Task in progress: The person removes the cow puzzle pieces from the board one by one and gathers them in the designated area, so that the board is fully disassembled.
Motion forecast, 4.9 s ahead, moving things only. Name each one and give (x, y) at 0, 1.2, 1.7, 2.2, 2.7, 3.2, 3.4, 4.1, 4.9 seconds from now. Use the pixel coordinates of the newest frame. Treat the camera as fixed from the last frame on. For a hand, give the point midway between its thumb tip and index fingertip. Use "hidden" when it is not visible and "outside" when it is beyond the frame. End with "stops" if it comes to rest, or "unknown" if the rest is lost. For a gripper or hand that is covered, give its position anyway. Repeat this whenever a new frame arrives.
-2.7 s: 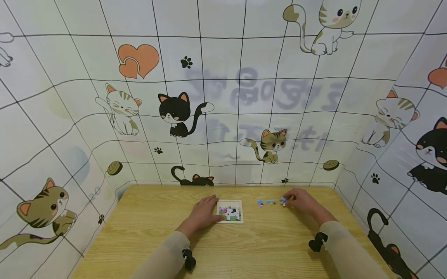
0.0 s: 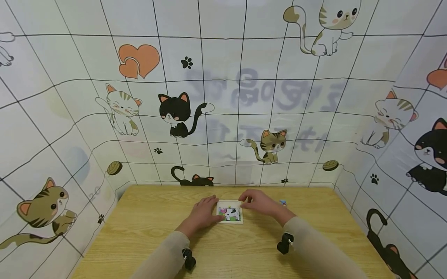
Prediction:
pink cow-face puzzle piece: (223, 211) (222, 210) (222, 210) (222, 210) (222, 209) (222, 209) (222, 209) (225, 208) (233, 206)
right hand: (243, 203) (224, 209) (225, 210) (224, 211) (224, 210) (224, 211) (224, 211) (226, 210) (235, 207)

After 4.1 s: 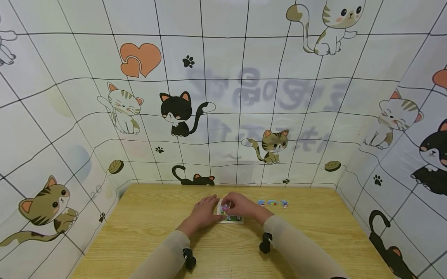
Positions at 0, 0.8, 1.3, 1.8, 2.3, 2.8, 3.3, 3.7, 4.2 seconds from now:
pink cow-face puzzle piece: (226, 208) (234, 206) (243, 206) (250, 206) (259, 207) (264, 209) (265, 210) stops
right hand: (226, 209) (236, 207) (244, 207) (252, 206) (260, 208) (266, 210) (266, 211) stops

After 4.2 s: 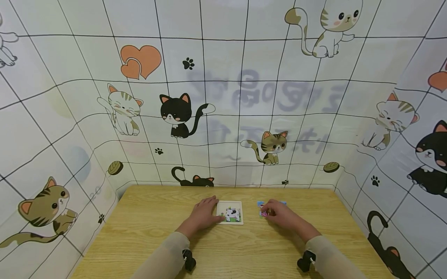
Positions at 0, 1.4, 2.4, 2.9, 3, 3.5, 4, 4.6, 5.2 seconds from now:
right hand: (265, 215) (266, 213) (236, 209) (230, 212) stops

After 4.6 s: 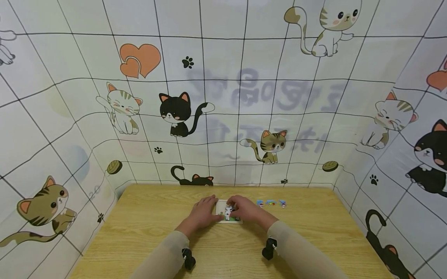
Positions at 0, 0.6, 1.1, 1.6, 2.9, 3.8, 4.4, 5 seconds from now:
mostly white cow-body puzzle piece: (228, 210) (229, 209) (232, 208) (241, 206) (262, 204) (272, 210) (274, 212) (274, 214)
right hand: (230, 210) (231, 208) (235, 206) (245, 204) (265, 203) (274, 209) (278, 211) (277, 212)

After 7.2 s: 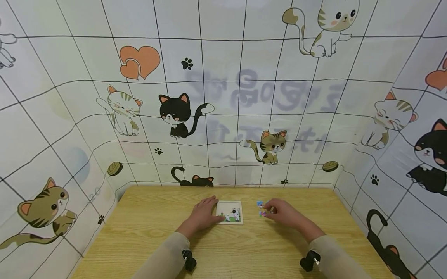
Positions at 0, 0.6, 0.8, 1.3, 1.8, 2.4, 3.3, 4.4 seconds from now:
right hand: (266, 213) (251, 212) (247, 211) (237, 212) stops

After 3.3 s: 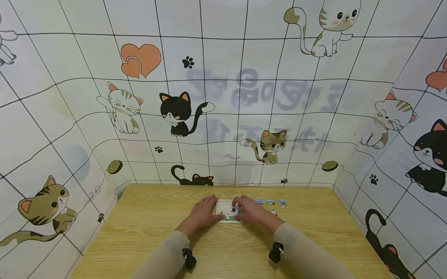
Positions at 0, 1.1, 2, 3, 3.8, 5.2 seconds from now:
black-spotted cow puzzle piece: (235, 210) (236, 210) (239, 209) (249, 208) (261, 207) (282, 209)
right hand: (236, 214) (237, 212) (240, 210) (252, 208) (263, 207) (285, 210)

